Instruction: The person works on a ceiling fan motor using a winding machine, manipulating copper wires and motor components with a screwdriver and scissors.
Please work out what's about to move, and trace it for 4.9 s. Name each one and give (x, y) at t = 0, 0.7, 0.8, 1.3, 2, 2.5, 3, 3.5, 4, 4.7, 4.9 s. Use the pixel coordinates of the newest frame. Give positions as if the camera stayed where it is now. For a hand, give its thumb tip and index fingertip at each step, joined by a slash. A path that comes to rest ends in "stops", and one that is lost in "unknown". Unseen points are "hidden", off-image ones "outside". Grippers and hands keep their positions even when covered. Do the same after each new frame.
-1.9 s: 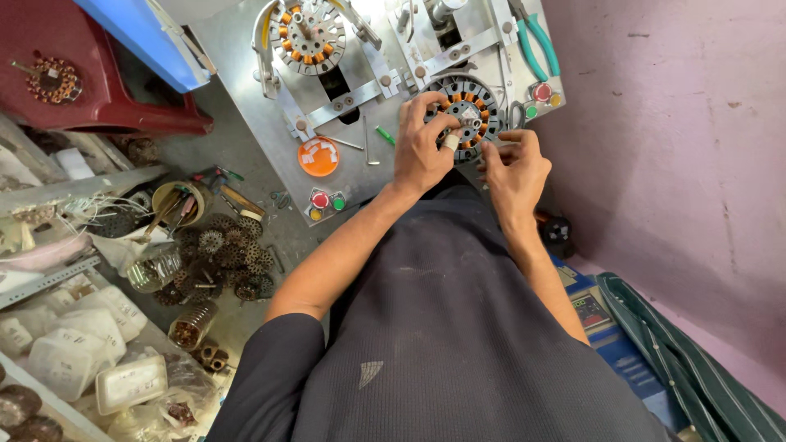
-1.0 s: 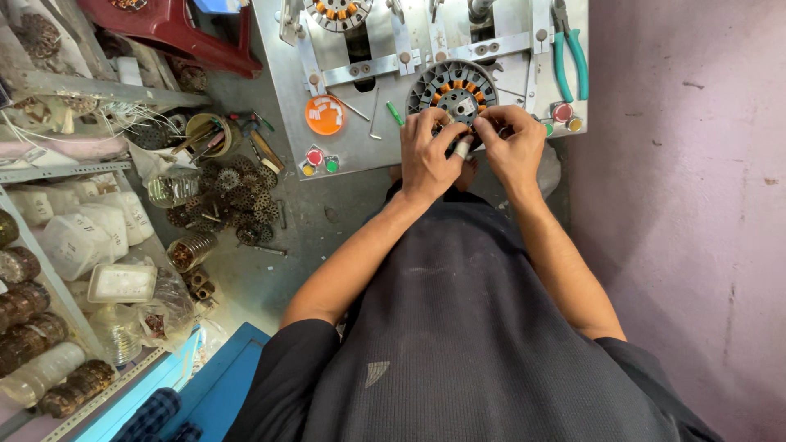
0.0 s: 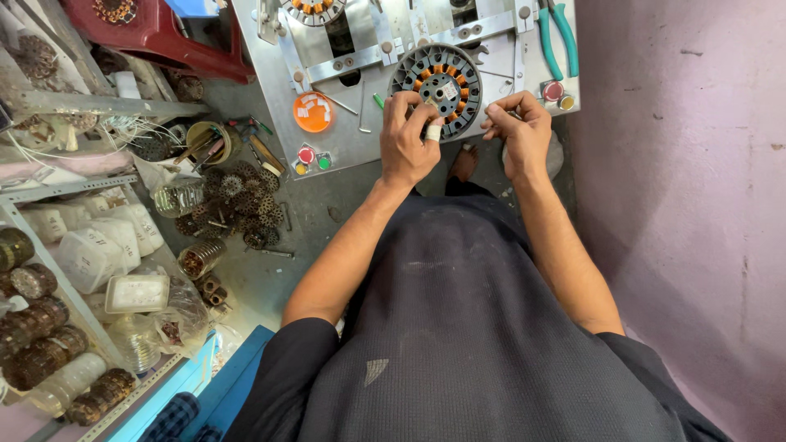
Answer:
left hand: (439, 119)/(434, 116) (443, 113)/(452, 103) (447, 110)/(455, 100) (441, 135)/(424, 140) (452, 139)/(443, 146) (422, 127)/(417, 130) (434, 101)/(429, 103) (423, 131)/(414, 130) (443, 148)/(447, 142) (427, 102)/(422, 101) (433, 123)/(414, 111)
right hand: (492, 108)/(496, 108) (463, 166)/(466, 164) (452, 168)/(455, 169) (486, 109)/(485, 95) (464, 94)/(472, 95) (477, 98)/(484, 102) (444, 156)/(453, 156) (497, 102)/(496, 100) (447, 114)/(460, 107) (442, 158)/(445, 151) (453, 155)/(451, 147)

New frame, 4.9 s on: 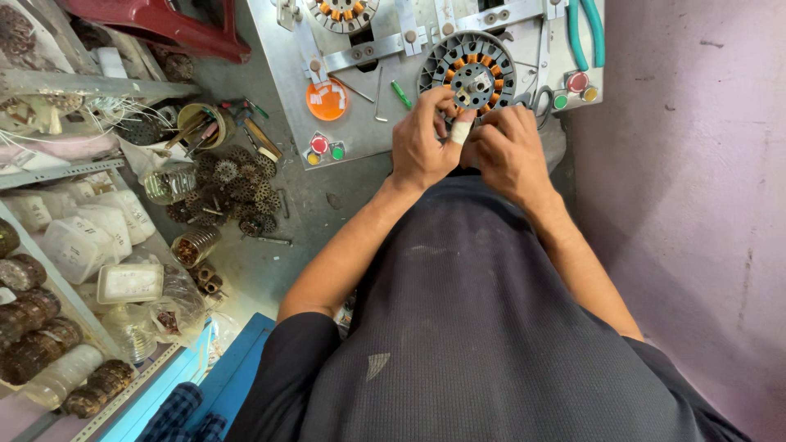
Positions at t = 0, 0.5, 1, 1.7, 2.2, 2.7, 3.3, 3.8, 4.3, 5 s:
left hand: (468, 113)/(449, 99) (468, 133)/(473, 123) (460, 94)/(455, 91) (488, 130)/(466, 100) (484, 122)/(481, 111) (461, 138)/(462, 132) (465, 83)/(465, 80) (472, 136)/(478, 116) (463, 123)/(463, 121) (454, 108)/(441, 103)
right hand: (481, 146)/(481, 137) (474, 106)/(483, 95) (495, 135)/(503, 135) (520, 103)/(520, 93) (502, 101)/(515, 93) (475, 107)/(492, 97) (469, 153)/(471, 148) (490, 106)/(500, 93) (490, 102)/(499, 98) (528, 104)/(533, 98)

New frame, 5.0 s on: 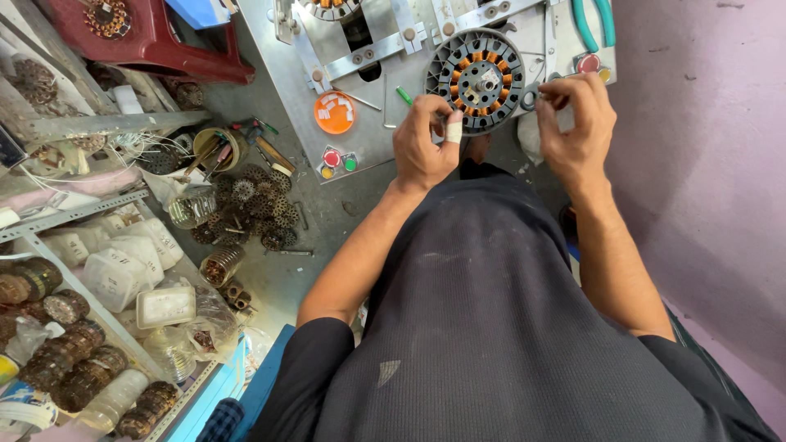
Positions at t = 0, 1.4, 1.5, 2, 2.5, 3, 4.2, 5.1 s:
black-handled scissors: (545, 64) (545, 64) (545, 64) (545, 64) (545, 64) (550, 65) (534, 195) (515, 188)
left hand: (462, 112)/(448, 109) (490, 107)/(481, 106) (494, 111)/(484, 110) (477, 127)/(483, 94) (487, 120)/(487, 109) (469, 121)/(468, 121) (465, 113)/(461, 107) (470, 112)/(466, 105)
right hand: (539, 99)/(544, 93) (489, 134)/(489, 119) (489, 127)/(490, 110) (494, 132)/(492, 126) (496, 136)/(498, 128) (531, 94)/(551, 78) (590, 231)/(542, 238) (553, 214)/(524, 226)

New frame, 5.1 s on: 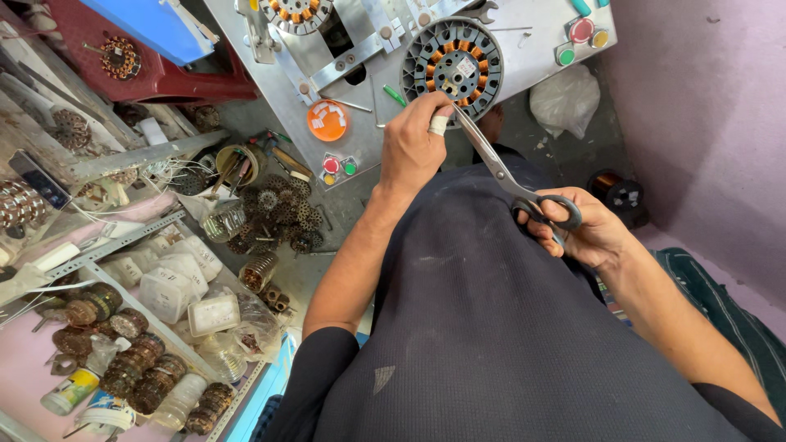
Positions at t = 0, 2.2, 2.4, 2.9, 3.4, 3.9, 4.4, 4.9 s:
copper-wound fan stator with shaft: (457, 71) (457, 71) (457, 71) (457, 71) (465, 56) (473, 60) (471, 53) (462, 61)
black-handled scissors: (506, 179) (608, 47) outside outside outside stops
right hand: (551, 200)/(525, 215) (595, 87)/(621, 80) outside outside (513, 51)/(518, 28) (509, 81)/(501, 37) (470, 111)/(479, 54) (463, 116)/(470, 60)

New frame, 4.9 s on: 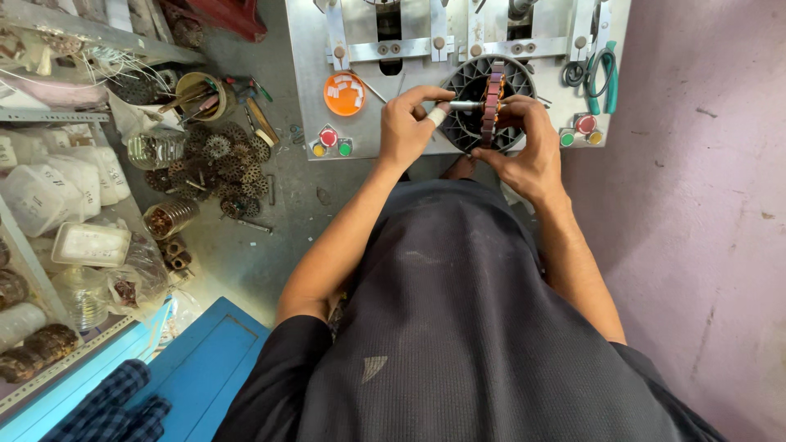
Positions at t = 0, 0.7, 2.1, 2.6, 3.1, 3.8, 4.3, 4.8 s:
copper-wound fan stator with shaft: (491, 106) (496, 109) (477, 129) (471, 138) (474, 141) (477, 142) (477, 140) (478, 135)
green-handled screwdriver: hidden (419, 113) (538, 141) (484, 151) (498, 138) (523, 110) (534, 90) (504, 119)
left hand: (443, 105)/(445, 93) (430, 120)/(425, 104) (478, 167)/(504, 81) (462, 136)/(486, 110) (464, 137)/(485, 115) (465, 125)/(488, 109) (466, 128)/(488, 110) (472, 120)/(490, 103)
right hand: (475, 152)/(505, 108) (471, 152)/(505, 109) (510, 136)/(569, 130) (481, 143)/(498, 155) (489, 134)/(508, 145) (500, 115)/(549, 96) (512, 103)/(538, 74) (494, 114)/(518, 88)

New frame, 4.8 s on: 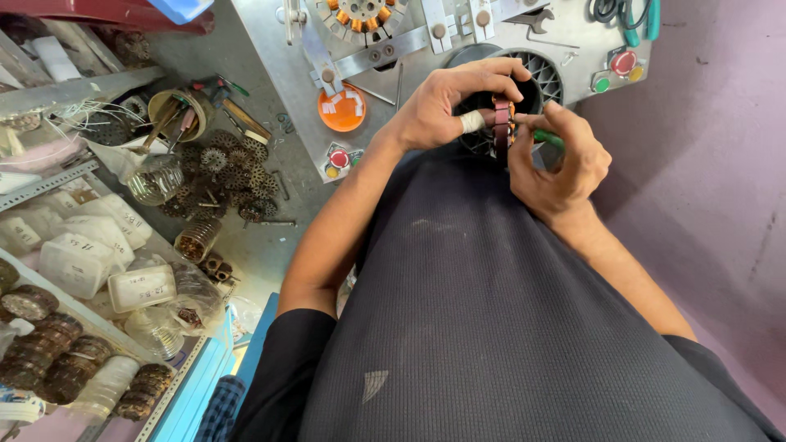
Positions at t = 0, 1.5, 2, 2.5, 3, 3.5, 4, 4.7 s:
copper-wound fan stator with shaft: (502, 125) (506, 105) (513, 113) (511, 95) (504, 86) stops
green-handled screwdriver: (544, 135) (566, 75) (578, 73) (589, 71) (601, 69) (561, 93) (561, 89) (514, 159)
small white insulation paper piece: hidden hidden hidden hidden hidden hidden (329, 97) (470, 135)
left hand: (496, 118)/(515, 98) (492, 106)/(503, 50) (514, 159)/(537, 80) (506, 142)/(543, 52) (431, 105)/(416, 62) (344, 106)/(335, 94) (334, 95)/(328, 89) (453, 138)/(458, 126)
right hand: (526, 118)/(559, 104) (539, 86)/(546, 73) (556, 67)/(541, 75) (545, 63)/(530, 70) (585, 64)/(581, 49) (544, 88)/(540, 83) (543, 87)/(542, 80) (478, 138)/(483, 126)

